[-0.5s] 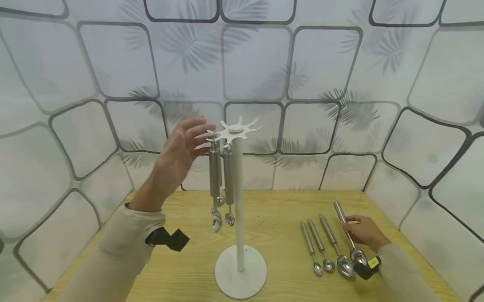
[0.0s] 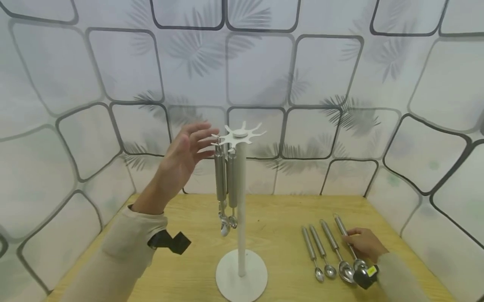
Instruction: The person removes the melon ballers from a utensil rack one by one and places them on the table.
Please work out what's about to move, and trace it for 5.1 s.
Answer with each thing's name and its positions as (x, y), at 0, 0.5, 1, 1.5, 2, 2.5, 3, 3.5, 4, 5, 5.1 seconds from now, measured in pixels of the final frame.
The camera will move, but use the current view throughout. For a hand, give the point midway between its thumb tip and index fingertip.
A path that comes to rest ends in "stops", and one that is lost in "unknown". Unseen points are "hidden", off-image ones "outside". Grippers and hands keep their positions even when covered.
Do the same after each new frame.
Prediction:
small steel melon baller: (232, 188) (232, 188) (232, 188) (232, 188) (232, 188) (260, 182) (272, 181) (307, 193) (338, 213) (358, 238) (358, 239)
left hand: (201, 130) (201, 122) (205, 114) (202, 112) (187, 119) (184, 123) (197, 127) (204, 130) (211, 130) (215, 134) (215, 134)
right hand: (343, 236) (342, 240) (339, 223) (307, 199) (277, 183) (255, 183) (268, 180) (302, 188) (333, 207) (355, 235) unknown

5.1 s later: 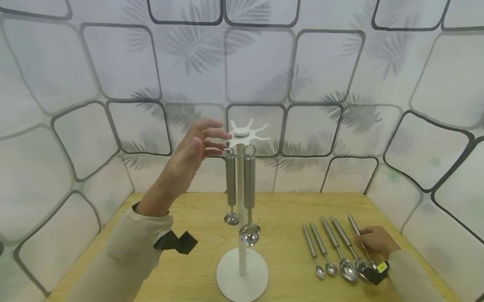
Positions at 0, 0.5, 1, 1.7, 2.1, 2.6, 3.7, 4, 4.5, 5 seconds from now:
small steel melon baller: (361, 238) (362, 244) (365, 250) stops
large steel melon baller: (250, 195) (250, 195) (250, 195) (250, 195) (250, 195) (253, 201) (298, 236) (299, 242) (297, 244) (300, 249)
left hand: (214, 133) (210, 133) (206, 131) (205, 125) (204, 123) (208, 125) (205, 129) (206, 131) (204, 131) (201, 131)

